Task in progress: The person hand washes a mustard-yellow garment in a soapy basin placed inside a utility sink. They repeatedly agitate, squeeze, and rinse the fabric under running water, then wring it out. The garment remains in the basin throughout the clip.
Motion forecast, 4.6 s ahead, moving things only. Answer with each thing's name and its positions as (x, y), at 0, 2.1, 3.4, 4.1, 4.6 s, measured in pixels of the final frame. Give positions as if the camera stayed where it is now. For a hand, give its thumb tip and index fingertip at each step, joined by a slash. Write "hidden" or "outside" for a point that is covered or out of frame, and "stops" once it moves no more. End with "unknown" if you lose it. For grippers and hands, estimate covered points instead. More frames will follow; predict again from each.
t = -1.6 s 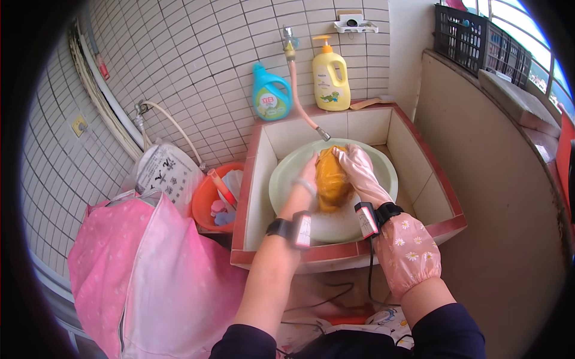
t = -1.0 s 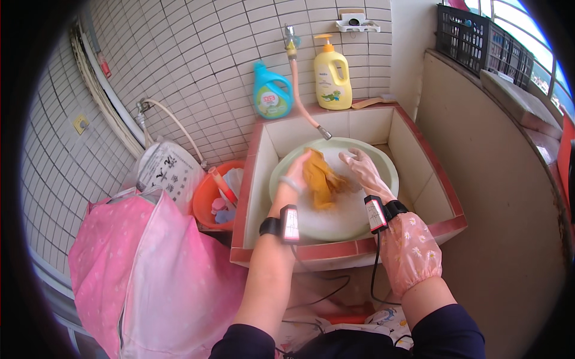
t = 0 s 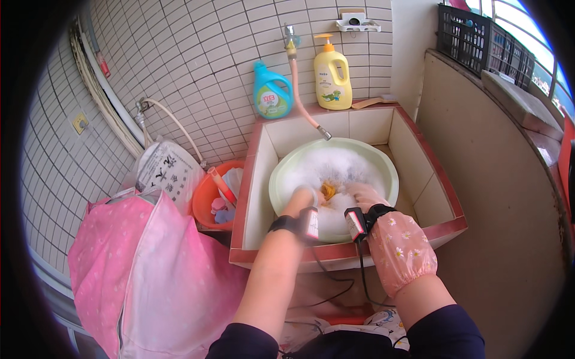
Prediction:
mustard-yellow garment: (329, 190) (319, 169) (336, 185) (316, 168) (324, 167)
left hand: (327, 204)/(319, 198) (313, 158)/(322, 163) (328, 177)/(327, 166) (288, 142)/(294, 136) (294, 150)/(291, 142)
right hand: (342, 196)/(337, 191) (326, 146)/(318, 140) (325, 157)/(324, 151) (349, 161)/(331, 153) (348, 145)/(352, 150)

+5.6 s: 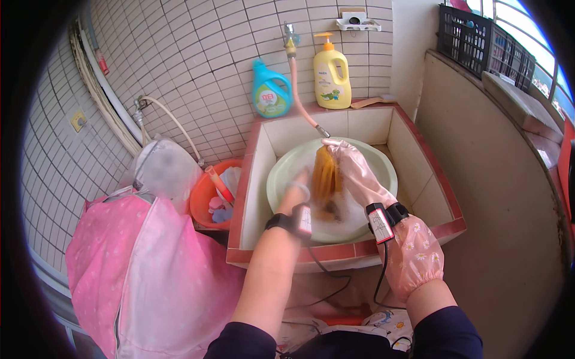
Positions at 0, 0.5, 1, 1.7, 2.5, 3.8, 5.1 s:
mustard-yellow garment: (326, 178) (320, 191) (331, 171) (323, 175) (333, 169) (324, 183) (324, 201)
left hand: (307, 165)/(318, 173) (302, 154)/(316, 153) (307, 149)/(310, 149) (303, 161)/(299, 146) (313, 157)/(312, 153) (304, 160)/(312, 162) (319, 177)/(318, 181)
right hand: (338, 151)/(326, 149) (300, 164)/(303, 157) (351, 148)/(350, 147) (325, 166)/(328, 167) (362, 137)/(364, 141) (318, 160)/(316, 163) (337, 186)/(333, 184)

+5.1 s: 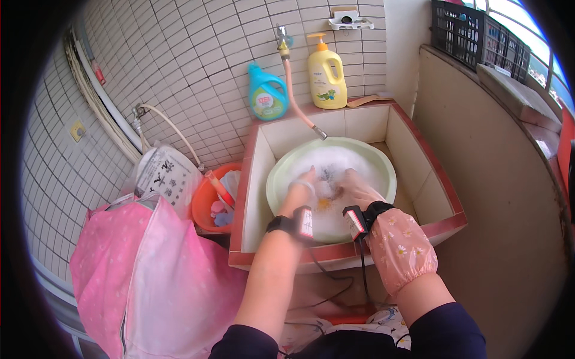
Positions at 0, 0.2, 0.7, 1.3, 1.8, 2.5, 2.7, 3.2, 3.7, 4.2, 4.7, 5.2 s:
mustard-yellow garment: (324, 201) (324, 173) (324, 185) (324, 178) (322, 191) (332, 185) (329, 186) (308, 171) (321, 174) (333, 189) (319, 172) (329, 179)
left hand: (319, 177)/(317, 181) (300, 161)/(314, 165) (312, 153)/(321, 154) (298, 142)/(305, 146) (301, 151)/(312, 150) (333, 153)/(332, 159) (335, 168)/(330, 170) (285, 139)/(286, 140) (292, 150)/(286, 150) (326, 201)/(322, 197) (303, 157)/(318, 159) (310, 153)/(321, 154)
right hand: (337, 186)/(333, 184) (330, 151)/(325, 152) (318, 149)/(326, 154) (329, 157)/(329, 166) (304, 162)/(303, 162) (330, 147)/(329, 154) (330, 146)/(327, 151) (325, 186)/(324, 184) (347, 154)/(350, 155) (343, 191)/(348, 194) (322, 147)/(314, 154) (333, 150)/(335, 153)

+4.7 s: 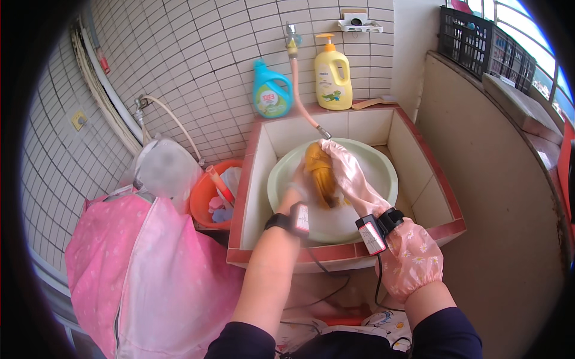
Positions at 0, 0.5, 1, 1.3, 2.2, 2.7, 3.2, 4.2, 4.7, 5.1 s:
mustard-yellow garment: (321, 172) (330, 180) (332, 161) (312, 178) (328, 177) (324, 181) (328, 169) (330, 189) (333, 166) (309, 165)
left hand: (306, 157)/(320, 159) (312, 153)/(323, 154) (294, 146)/(285, 148) (269, 145)/(267, 151) (320, 157)/(311, 149) (312, 162)/(311, 162) (303, 155)/(303, 157) (322, 209)/(318, 202) (305, 160)/(302, 159) (321, 178)/(315, 168)
right hand: (326, 147)/(318, 154) (337, 151)/(338, 155) (355, 125)/(353, 128) (321, 175)/(322, 172) (331, 156)/(344, 155) (336, 168)/(343, 164) (356, 144)/(356, 150) (344, 197)/(343, 187) (353, 151)/(352, 142) (305, 160)/(305, 154)

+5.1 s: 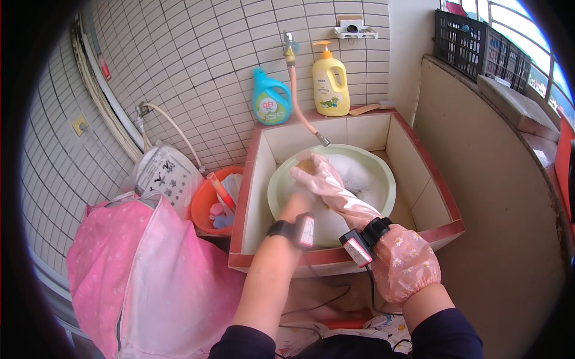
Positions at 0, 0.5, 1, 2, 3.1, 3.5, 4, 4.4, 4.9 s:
mustard-yellow garment: (308, 171) (334, 188) (327, 191) (333, 190) (326, 198) (329, 185) (330, 196) (317, 185) (335, 186)
left hand: (320, 184)/(315, 174) (315, 164)/(315, 164) (320, 176)/(321, 179) (327, 178)/(322, 171) (320, 160)/(330, 163) (302, 164)/(302, 168) (323, 193)/(323, 191) (311, 167)/(313, 167) (321, 162)/(328, 165)
right hand: (304, 166)/(304, 160) (344, 165)/(348, 166) (327, 191)/(329, 189) (340, 172)/(345, 168) (308, 160)/(315, 159) (354, 161)/(355, 163) (342, 195)/(343, 196) (309, 168)/(307, 160) (345, 153)/(346, 163)

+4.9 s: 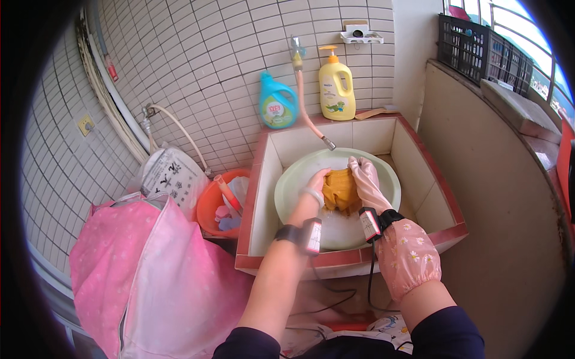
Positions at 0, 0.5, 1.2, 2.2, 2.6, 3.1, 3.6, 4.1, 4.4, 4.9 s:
mustard-yellow garment: (341, 189) (334, 195) (326, 197) (340, 182) (346, 175) (346, 183) (335, 201) (335, 209) (335, 186) (333, 193)
left hand: (327, 166)/(333, 169) (335, 205)/(331, 201) (319, 165)/(330, 168) (334, 174)/(333, 178) (322, 185)/(317, 172) (328, 182)/(324, 178) (311, 188)/(304, 183) (319, 190)/(313, 190) (299, 177)/(308, 184) (321, 162)/(329, 164)
right hand: (351, 157)/(352, 167) (347, 198)/(343, 189) (314, 170)/(312, 172) (364, 161)/(361, 164) (368, 162)/(363, 154) (367, 160)/(359, 153) (347, 172)/(351, 172) (344, 197)/(349, 199) (348, 161)/(338, 167) (327, 163)/(333, 167)

